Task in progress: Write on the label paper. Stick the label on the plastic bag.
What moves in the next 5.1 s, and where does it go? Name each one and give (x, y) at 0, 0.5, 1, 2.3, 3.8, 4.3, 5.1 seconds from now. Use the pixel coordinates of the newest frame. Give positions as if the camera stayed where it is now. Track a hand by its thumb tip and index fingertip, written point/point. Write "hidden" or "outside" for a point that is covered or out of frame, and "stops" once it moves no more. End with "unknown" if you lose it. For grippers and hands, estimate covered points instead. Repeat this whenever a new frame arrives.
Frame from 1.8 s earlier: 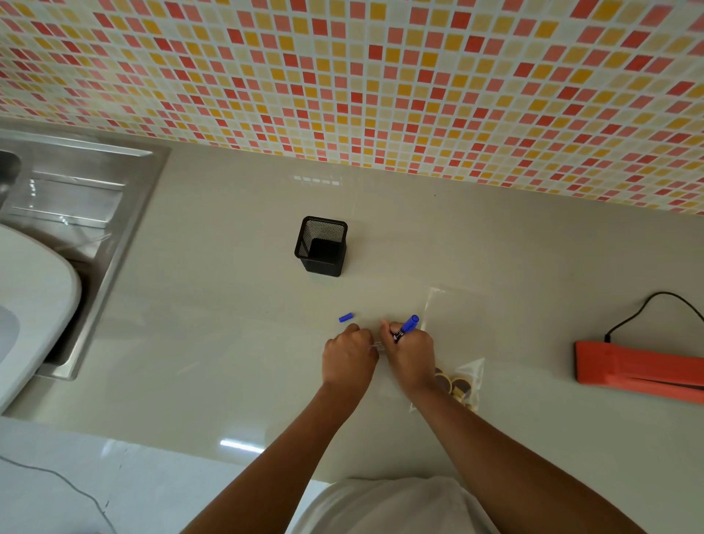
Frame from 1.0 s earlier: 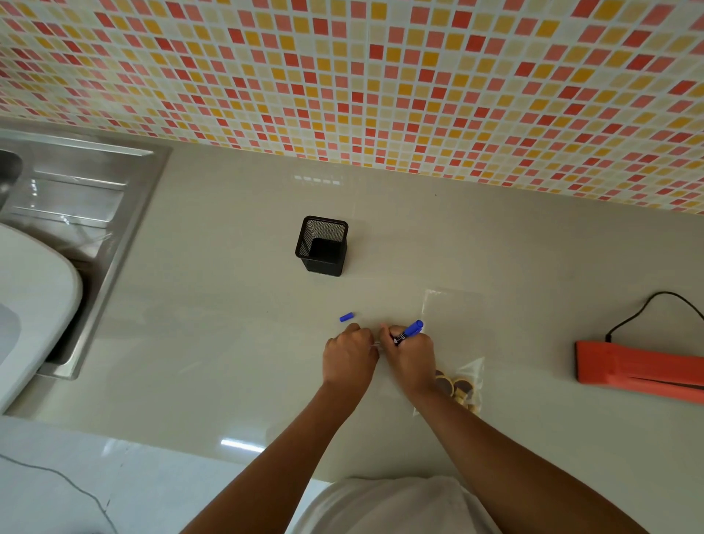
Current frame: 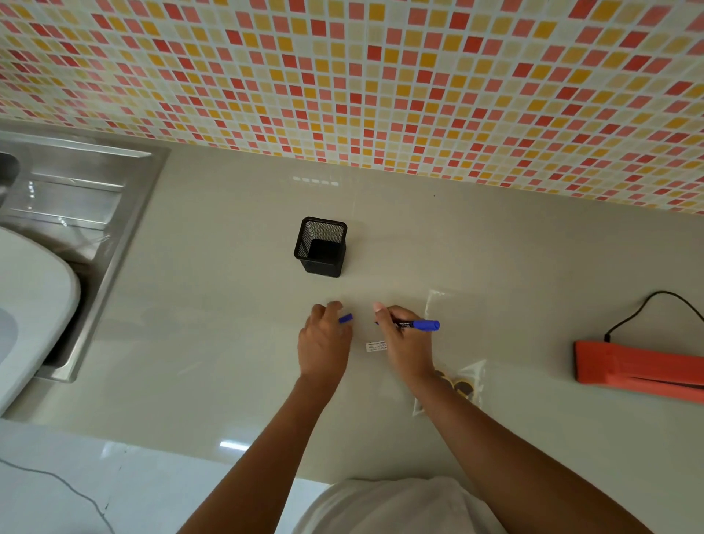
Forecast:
blue marker pen: (409, 324) (406, 312) (405, 311) (298, 232) (333, 185) stops
small blue marker cap: (345, 318) (360, 319) (367, 316) hidden (318, 172) stops
black mesh pen holder: (321, 248) (321, 248) (321, 248) (321, 248) (341, 187) stops
left hand: (345, 327)/(340, 312) (355, 328)/(361, 320) (366, 324)/(369, 316) (261, 223)/(267, 228) (326, 193)/(309, 193) (371, 351)/(371, 333) (365, 357)/(374, 346)
right hand: (380, 307)/(379, 326) (385, 297)/(375, 313) (381, 297)/(374, 312) (393, 262)/(390, 272) (363, 221)/(360, 206) (395, 331)/(389, 328) (389, 358)/(382, 352)

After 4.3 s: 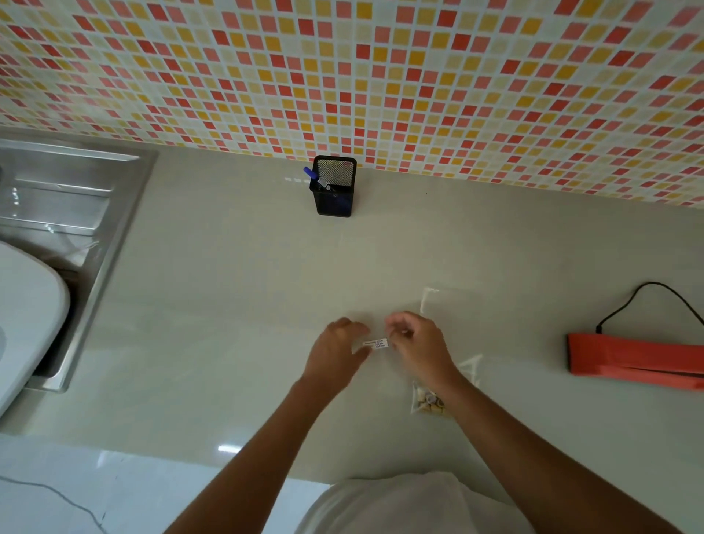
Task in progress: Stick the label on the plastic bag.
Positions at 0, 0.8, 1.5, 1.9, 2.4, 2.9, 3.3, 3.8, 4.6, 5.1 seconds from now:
small white sticker label: (375, 344) (374, 355) (381, 342) (403, 330) (393, 322) (389, 313) (382, 307) (379, 308) (398, 312) (447, 335)
white label backing strip: hidden hidden hidden hidden hidden hidden (387, 323) (368, 358) stops
left hand: (368, 350)/(367, 332) (362, 357)/(370, 345) (367, 341)/(369, 335) (382, 319)/(366, 310) (384, 308)/(364, 306) (382, 303)/(363, 299) (364, 299)/(348, 296) (357, 304)/(338, 300) (376, 311)/(355, 307) (417, 333)/(396, 328)
right hand: (392, 330)/(385, 326) (386, 356)/(379, 351) (390, 340)/(385, 338) (400, 319)/(383, 324) (389, 319)/(376, 316) (385, 318)/(386, 316) (397, 327)/(395, 328) (378, 354)/(381, 356) (413, 316)/(409, 321) (456, 335)/(452, 337)

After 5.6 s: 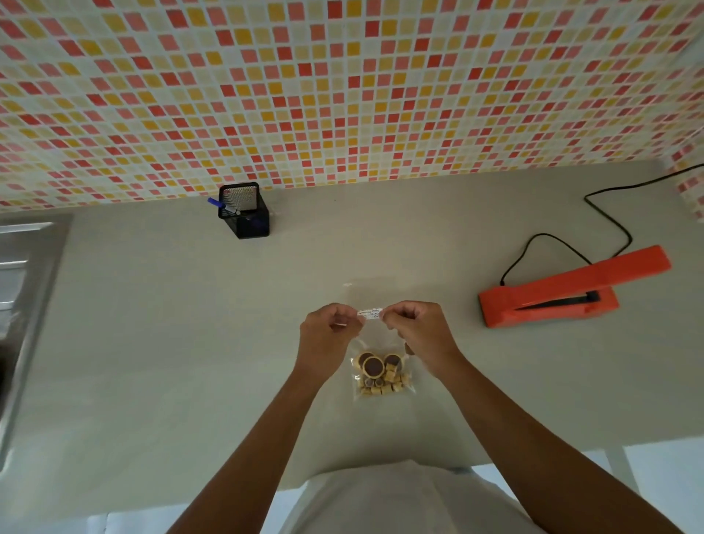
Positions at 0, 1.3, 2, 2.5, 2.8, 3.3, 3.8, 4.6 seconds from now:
right hand: (385, 314)/(382, 319) (386, 325)/(387, 330) (384, 324)/(385, 328) (375, 317)/(393, 325) stops

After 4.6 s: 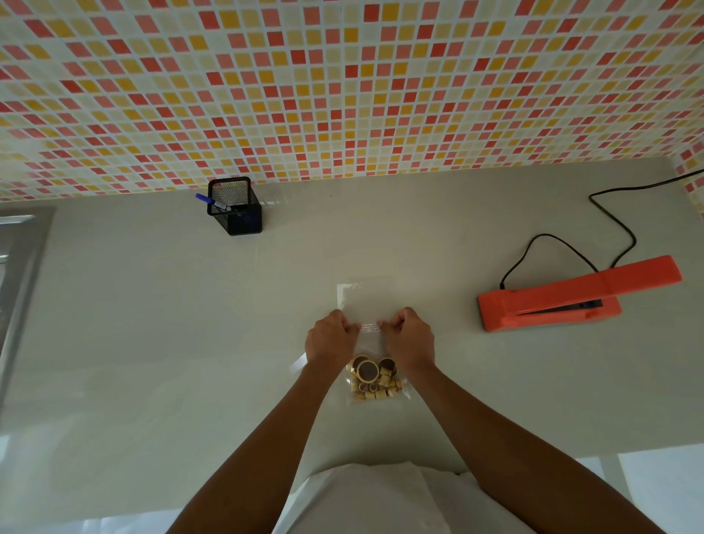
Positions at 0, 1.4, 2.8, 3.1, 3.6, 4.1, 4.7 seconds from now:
small white sticker label: (370, 327) (369, 325) (358, 222) stops
clear plastic bag of cookies: (371, 342) (370, 342) (360, 237) stops
orange heat sealer: (556, 302) (556, 302) (556, 302) (556, 302) (556, 302) (561, 301) (525, 224)
left hand: (356, 322)/(346, 331) (355, 353)/(335, 344) (337, 245)/(337, 238) (344, 249)/(344, 240) (480, 307)/(478, 314) (518, 297)/(505, 302) (488, 198)/(468, 221)
right hand: (382, 320)/(393, 327) (398, 357)/(407, 347) (394, 255)/(389, 256) (408, 267)/(406, 251) (532, 358)/(527, 351) (612, 343)/(604, 312) (581, 264)/(562, 240)

